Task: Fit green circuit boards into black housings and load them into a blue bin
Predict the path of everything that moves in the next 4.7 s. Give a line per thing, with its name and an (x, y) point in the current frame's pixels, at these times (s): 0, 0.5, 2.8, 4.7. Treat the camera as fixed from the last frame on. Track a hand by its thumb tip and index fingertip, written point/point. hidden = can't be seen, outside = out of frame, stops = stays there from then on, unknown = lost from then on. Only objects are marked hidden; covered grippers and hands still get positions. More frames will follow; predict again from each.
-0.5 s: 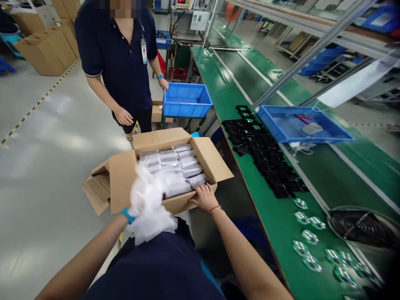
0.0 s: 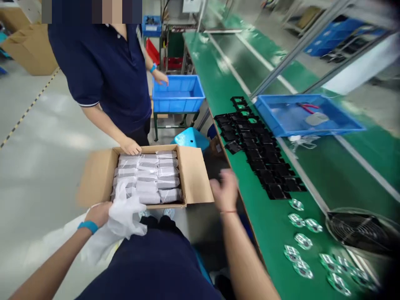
bunch of white foam wrappers: (122, 218) (99, 238) (83, 219) (78, 213)
cardboard box full of wrapped housings: (148, 177) (136, 193) (121, 191) (121, 191)
black housing in foam sleeve: hidden hidden (133, 196) (135, 179)
left hand: (110, 211)/(111, 212) (91, 237)/(93, 237) (99, 205)/(99, 214) (89, 213)/(90, 201)
right hand: (217, 182)/(223, 173) (155, 199)/(151, 186) (136, 187)/(136, 189) (121, 185)/(129, 175)

